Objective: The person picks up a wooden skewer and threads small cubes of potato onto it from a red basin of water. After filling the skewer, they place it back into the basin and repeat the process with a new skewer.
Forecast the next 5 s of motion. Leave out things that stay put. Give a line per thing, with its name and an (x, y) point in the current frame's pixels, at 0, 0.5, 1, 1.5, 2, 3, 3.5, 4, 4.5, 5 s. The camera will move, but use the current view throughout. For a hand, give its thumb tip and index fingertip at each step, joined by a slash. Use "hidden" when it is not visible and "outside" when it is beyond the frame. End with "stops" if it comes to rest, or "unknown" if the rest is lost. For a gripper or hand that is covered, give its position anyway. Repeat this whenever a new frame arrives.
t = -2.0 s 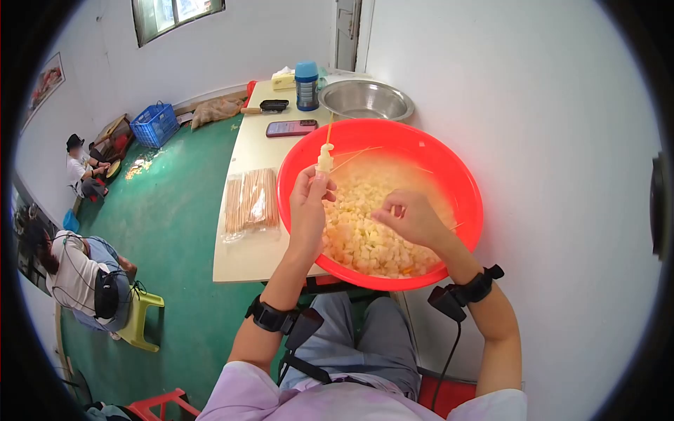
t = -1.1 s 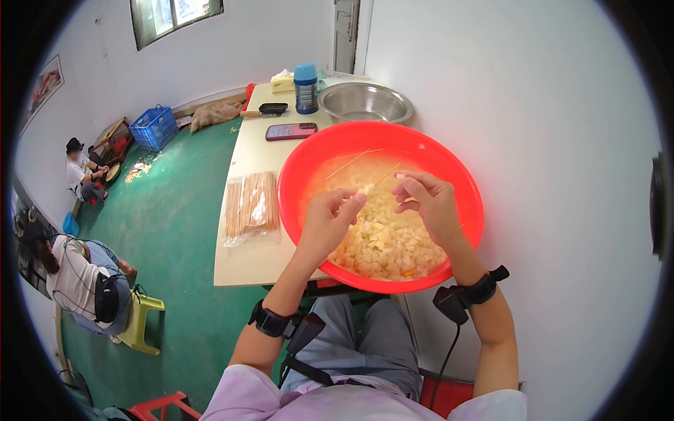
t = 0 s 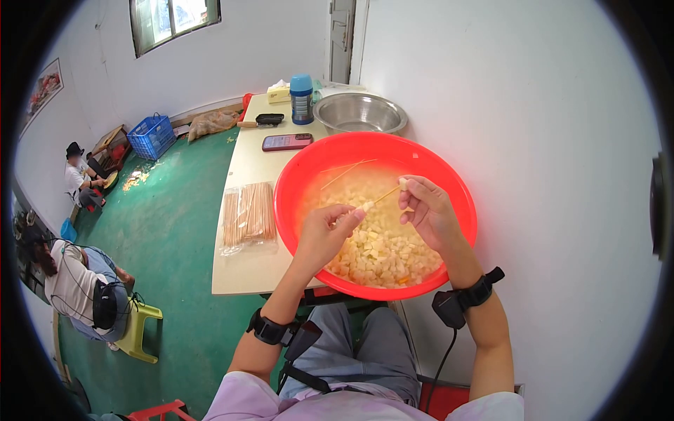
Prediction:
wooden skewer with potato cubes: (365, 207) (367, 208) (366, 208) (366, 212) (370, 213) (318, 180) (351, 197) (363, 206) stops
potato cube: (402, 182) (403, 181) (399, 182) (396, 190) (377, 207) (319, 165) (357, 187) (370, 199) stops
potato cube: hidden hidden hidden hidden hidden (378, 243) (391, 215) (405, 181) stops
left hand: (361, 214)/(360, 217) (363, 216)/(362, 220) (360, 214)/(362, 218) (361, 216)/(364, 222) (364, 214)/(369, 225) (324, 187)/(329, 183) (348, 202)/(355, 203) (358, 212)/(363, 215) (363, 214)/(364, 218) (364, 214)/(365, 217)
right hand: (414, 183)/(402, 182) (414, 183)/(404, 183) (408, 186)/(400, 182) (402, 193)/(396, 190) (385, 206)/(379, 204) (385, 247)/(380, 241) (386, 214)/(381, 205) (410, 184)/(404, 177) (411, 186)/(398, 179) (411, 184)/(399, 181)

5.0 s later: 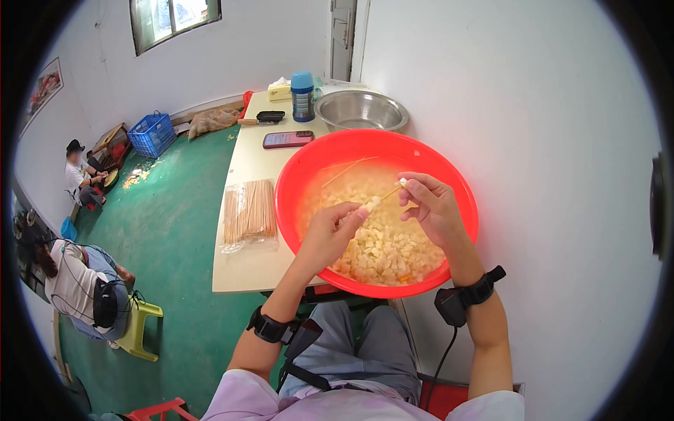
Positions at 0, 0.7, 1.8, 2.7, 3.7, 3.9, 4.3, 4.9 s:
wooden skewer with potato cubes: (370, 206) (369, 206) (367, 196) (365, 206) (339, 181) (340, 181) (338, 181) (333, 176)
potato cube: (376, 200) (375, 199) (370, 189) (374, 201) (344, 172) (344, 174) (342, 174) (336, 169)
potato cube: (403, 182) (398, 181) (388, 166) hidden hidden hidden hidden hidden
left hand: (366, 212)/(367, 215) (364, 211)/(370, 219) (360, 203)/(373, 213) (363, 216)/(355, 204) (337, 193)/(340, 186) (338, 194)/(341, 187) (335, 195)/(337, 188) (329, 190)/(332, 187)
right hand: (414, 182)/(401, 178) (410, 183)/(398, 178) (386, 201)/(378, 194) (403, 185)/(400, 184) (369, 263)/(360, 244) (388, 256)/(382, 236) (412, 194)/(419, 193) (351, 202)/(358, 203)

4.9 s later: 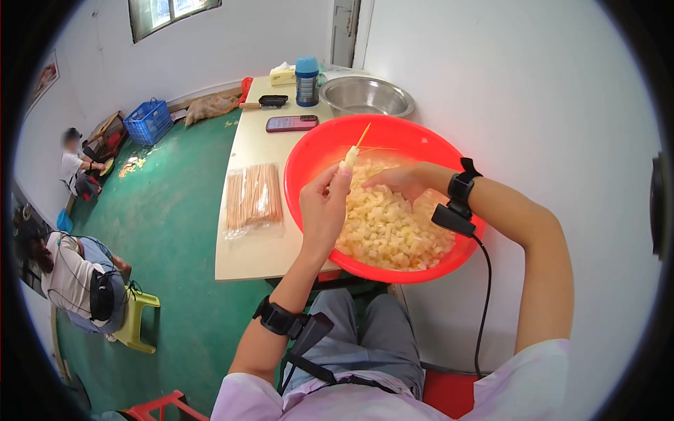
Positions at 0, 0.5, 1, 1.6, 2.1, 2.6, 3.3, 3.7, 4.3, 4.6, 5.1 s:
wooden skewer with potato cubes: (350, 158) (355, 163) (360, 166) (367, 173) (383, 189) (386, 193) (386, 195) (387, 195) (387, 193) (382, 192) (394, 187)
potato cube: (354, 151) (359, 155) (364, 158) (372, 166) (389, 185) (391, 188) (392, 191) (391, 191) (391, 190) (388, 190) hidden
potato cube: hidden hidden hidden hidden (422, 169) (422, 172) (419, 176) (419, 175) (416, 175) (412, 175) (411, 179)
left hand: (346, 171)/(348, 169) (353, 174)/(355, 171) (357, 177)/(359, 177) (364, 184)/(366, 185) (380, 195)/(376, 199) (381, 197)/(375, 201) (383, 199)/(377, 203) (382, 201)/(378, 206) (382, 199)/(382, 208) (381, 198)/(371, 195) (394, 195)/(382, 195)
right hand: (363, 186)/(368, 188) (384, 221)/(380, 216) (408, 221)/(401, 212) (399, 209)/(401, 211) (432, 167)/(421, 172) (431, 165)/(423, 182) (429, 169)/(418, 175) (426, 177)/(418, 172) (421, 176)/(414, 171) (417, 175)/(410, 175) (425, 171)/(417, 172)

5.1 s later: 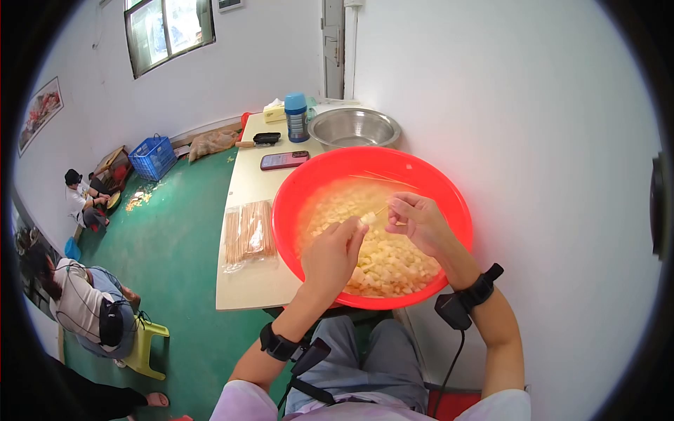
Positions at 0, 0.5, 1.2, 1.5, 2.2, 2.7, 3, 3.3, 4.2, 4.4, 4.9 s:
wooden skewer with potato cubes: (366, 219) (373, 220) (318, 193) (334, 202) (362, 221) (362, 223) (362, 223) (363, 223) (364, 226) stops
potato cube: (382, 210) (380, 214) (319, 181) (337, 192) (367, 217) (367, 219) (367, 218) (367, 219) (369, 222) stops
left hand: (365, 227)/(357, 227) (372, 229)/(372, 238) (323, 206)/(326, 200) (337, 213)/(337, 208) (358, 228)/(356, 227) (357, 228)/(356, 227) (357, 228)/(356, 227) (358, 230)/(355, 228) (359, 233)/(356, 232) (360, 234)/(358, 235) (360, 230)/(366, 239)
right hand: (396, 200)/(389, 202) (388, 213)/(380, 213) (379, 248)/(383, 244) (383, 256)/(383, 251) (396, 204)/(391, 196) (398, 206)/(390, 200) (396, 208)/(388, 202) (398, 207)/(390, 202) (391, 211)/(387, 210) stops

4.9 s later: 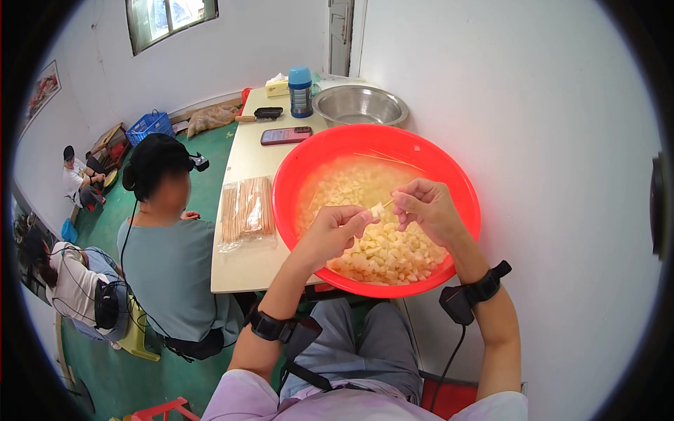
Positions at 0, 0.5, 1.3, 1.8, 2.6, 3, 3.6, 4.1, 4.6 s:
wooden skewer with potato cubes: (374, 213) (371, 206) (371, 209) (372, 210) (320, 176) (323, 177) (338, 185) (355, 195) (364, 203)
potato cube: (395, 195) hidden hidden hidden (321, 161) (326, 162) (344, 171) (362, 185) (372, 195)
potato cube: hidden hidden hidden hidden hidden hidden hidden (376, 205) (392, 187)
left hand: (370, 213)/(374, 222) (368, 215)/(364, 205) (369, 215)/(364, 215) (366, 219)/(363, 209) (336, 192)/(322, 176) (329, 190)/(324, 178) (340, 196)/(339, 185) (353, 202)/(353, 196) (360, 209)/(360, 208)
right hand: (401, 197)/(396, 197) (403, 189)/(397, 191) (399, 198)/(396, 194) (400, 198)/(397, 196) (390, 206)/(394, 206) (373, 266)/(362, 251) (372, 229)/(373, 220) (382, 208)/(377, 202) (400, 189)/(390, 187)

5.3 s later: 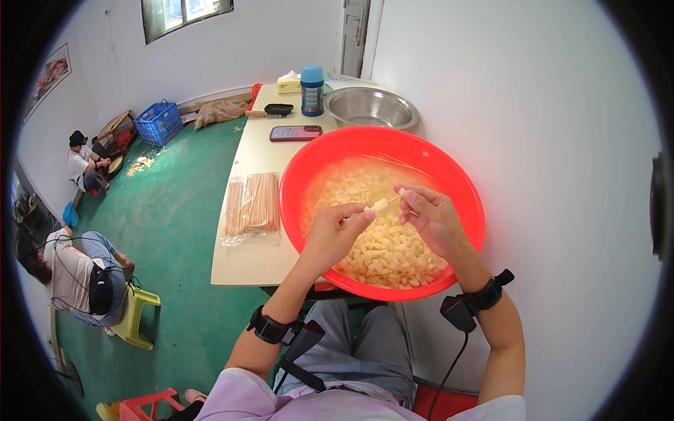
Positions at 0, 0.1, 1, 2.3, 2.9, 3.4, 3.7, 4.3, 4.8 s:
wooden skewer with potato cubes: (375, 208) (376, 207) (377, 211) (378, 211) (381, 212) (352, 182) (352, 185) (357, 188) (364, 196)
potato cube: (402, 192) (401, 193) (401, 197) (398, 200) (392, 205) (360, 167) (363, 169) (368, 174) (376, 183)
potato cube: hidden hidden hidden hidden hidden hidden hidden (384, 238) (398, 200)
left hand: (372, 215)/(370, 212) (372, 215)/(370, 212) (373, 217)/(371, 215) (375, 217)/(376, 215) (376, 217)/(377, 216) (355, 198)/(353, 191) (353, 198)/(353, 189) (355, 201)/(354, 194) (362, 205)/(362, 201)
right hand: (412, 192)/(397, 188) (411, 194)/(397, 189) (408, 199)/(400, 193) (405, 201)/(396, 199) (401, 207)/(392, 200) (391, 215)/(396, 219) (394, 232)/(386, 226) (386, 243)/(391, 237) (400, 204)/(400, 202)

